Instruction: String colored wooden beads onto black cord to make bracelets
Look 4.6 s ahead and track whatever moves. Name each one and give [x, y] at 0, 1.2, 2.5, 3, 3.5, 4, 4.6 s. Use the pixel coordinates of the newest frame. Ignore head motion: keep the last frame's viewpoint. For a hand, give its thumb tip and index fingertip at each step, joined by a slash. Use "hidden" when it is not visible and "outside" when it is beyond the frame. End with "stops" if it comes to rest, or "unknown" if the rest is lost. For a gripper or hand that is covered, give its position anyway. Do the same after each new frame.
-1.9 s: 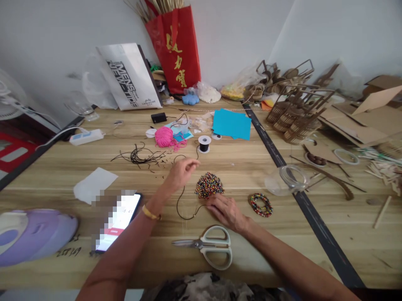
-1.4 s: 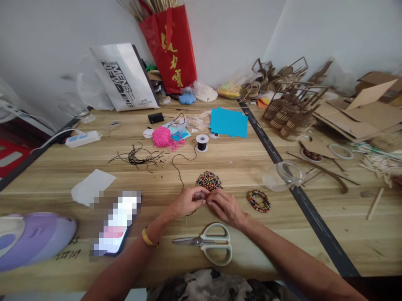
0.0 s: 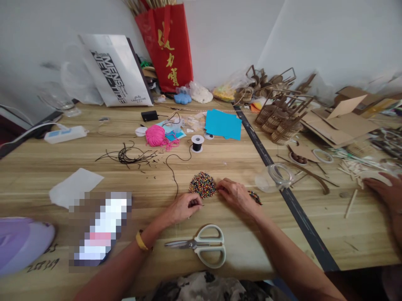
small wooden bead: [217, 187] [202, 202] [202, 201] [202, 202] [209, 230] stops
left hand: [200, 208]/[201, 209] [203, 204]/[199, 204] [203, 204]/[199, 205] [203, 204]/[200, 206] [201, 200]/[197, 202] stops
right hand: [221, 190]/[218, 190] [203, 203]/[204, 203] [204, 204]/[204, 203] [204, 203]/[203, 203] [210, 220]/[206, 219] [214, 229]/[212, 234] [215, 230]/[215, 236]

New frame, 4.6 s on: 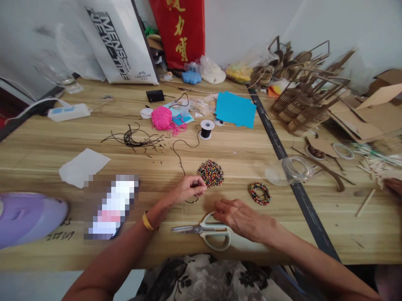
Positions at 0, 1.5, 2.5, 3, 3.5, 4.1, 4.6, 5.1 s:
small wooden bead: [214, 215] [208, 187] stops
right hand: [221, 218]/[221, 223] [210, 187]/[209, 186] [210, 190]/[208, 187] stops

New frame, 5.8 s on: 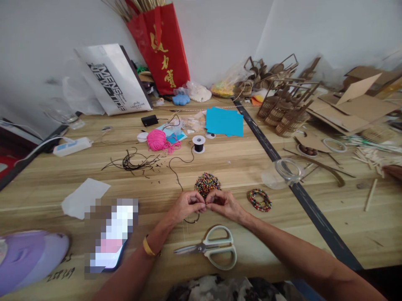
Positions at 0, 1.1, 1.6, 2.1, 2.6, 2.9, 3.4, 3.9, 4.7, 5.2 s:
small wooden bead: [206, 205] [206, 204] [206, 205] [206, 204] [204, 202] [206, 207] [185, 216] [180, 213] hidden hidden
left hand: [208, 206]/[204, 205] [208, 206]/[204, 206] [208, 209]/[204, 208] [208, 207]/[205, 207] [206, 205]/[205, 205] [208, 210]/[206, 210] [196, 207]/[192, 214] [198, 197]/[198, 198] [205, 202]/[201, 206] [204, 201]/[199, 203]

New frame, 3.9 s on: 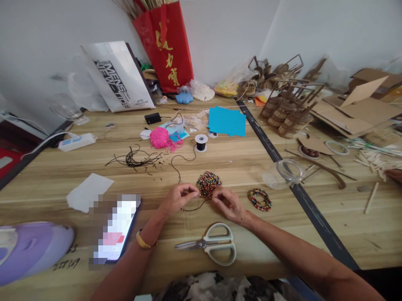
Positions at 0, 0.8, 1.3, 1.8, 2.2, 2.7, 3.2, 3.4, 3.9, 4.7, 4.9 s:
left hand: [200, 194]/[199, 196] [207, 199]/[203, 203] [206, 198]/[201, 200] [207, 200]/[201, 201] [205, 198]/[201, 199] stops
right hand: [215, 200]/[214, 202] [214, 205]/[211, 204] [214, 201]/[213, 203] [220, 187]/[220, 190] [227, 187]/[224, 191] [230, 187]/[230, 193] [229, 187]/[230, 194] [226, 187]/[222, 192] [209, 198]/[204, 196] stops

